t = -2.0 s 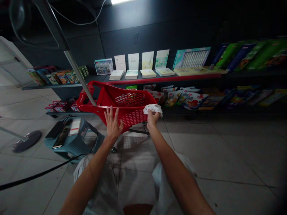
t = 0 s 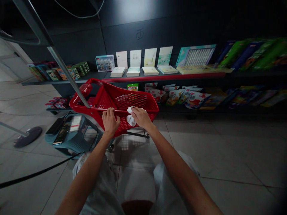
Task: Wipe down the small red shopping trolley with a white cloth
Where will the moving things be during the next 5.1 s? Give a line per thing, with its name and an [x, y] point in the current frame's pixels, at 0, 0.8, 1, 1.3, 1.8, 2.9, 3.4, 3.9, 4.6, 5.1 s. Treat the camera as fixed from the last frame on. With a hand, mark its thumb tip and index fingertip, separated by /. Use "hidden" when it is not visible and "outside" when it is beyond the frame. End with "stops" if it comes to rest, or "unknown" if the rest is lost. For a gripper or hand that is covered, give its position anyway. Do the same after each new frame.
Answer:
small red shopping trolley: [119, 110] [124, 111] stops
white cloth: [131, 116] [151, 120] [152, 121] [149, 123] [138, 130] [134, 133] [134, 136] [145, 127] [138, 133] [138, 138]
left hand: [117, 117]/[115, 109] [117, 116]/[117, 109] [117, 116]/[117, 108] [117, 117]/[115, 105] [127, 121]/[117, 112] [128, 121]/[116, 112] [124, 122]/[113, 111] [119, 122]/[111, 111] [128, 129]/[126, 121] [127, 129]/[126, 121]
right hand: [131, 113]/[130, 111] [152, 117]/[151, 112] [153, 118]/[152, 114] [150, 120]/[148, 115] [137, 128]/[136, 124] [134, 136]/[131, 127] [137, 138]/[132, 133] [149, 129]/[144, 126] [139, 130]/[134, 128] [130, 131]/[133, 135]

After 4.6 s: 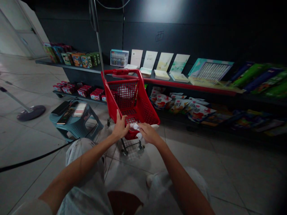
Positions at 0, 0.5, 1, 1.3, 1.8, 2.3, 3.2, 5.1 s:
small red shopping trolley: [130, 107] [131, 107] [131, 108] [132, 109] [133, 109] [136, 110] [135, 109] [135, 107]
white cloth: [138, 130] [137, 135] [142, 136] [145, 133] [145, 127] [139, 135] [148, 125] hidden
left hand: [129, 124]/[129, 116] [129, 124]/[129, 117] [130, 126]/[130, 120] [130, 126]/[130, 121] [129, 125]/[129, 120] [128, 124]/[128, 122] [126, 121]/[126, 119] [127, 118]/[128, 118]
right hand: [139, 127]/[135, 125] [131, 127]/[133, 131] [132, 129]/[137, 134] [139, 128]/[143, 132] [145, 125]/[147, 127] [129, 128]/[131, 133] [151, 127]/[151, 126] unknown

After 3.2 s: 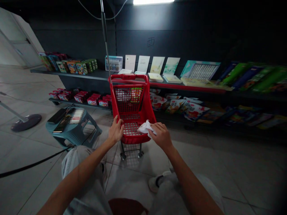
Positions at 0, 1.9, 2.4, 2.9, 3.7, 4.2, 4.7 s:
white cloth: [145, 128] hidden [143, 139] [126, 140] [154, 126] [149, 121] [149, 111]
left hand: [124, 125]/[124, 123] [125, 122]/[126, 122] [123, 121]/[125, 121] [125, 122]/[126, 122] [119, 123]/[119, 122] [114, 124]/[115, 124] [114, 126]/[115, 125]

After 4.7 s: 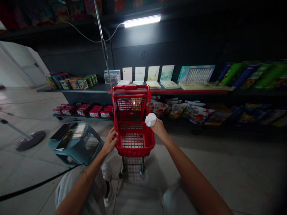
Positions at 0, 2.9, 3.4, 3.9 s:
small red shopping trolley: [133, 124] [135, 126] [135, 126] [138, 131]
white cloth: [151, 120] [152, 122] [153, 124] [156, 126]
right hand: [148, 123]/[148, 119] [151, 125]/[150, 121] [151, 128]/[150, 124] [157, 128]/[151, 124]

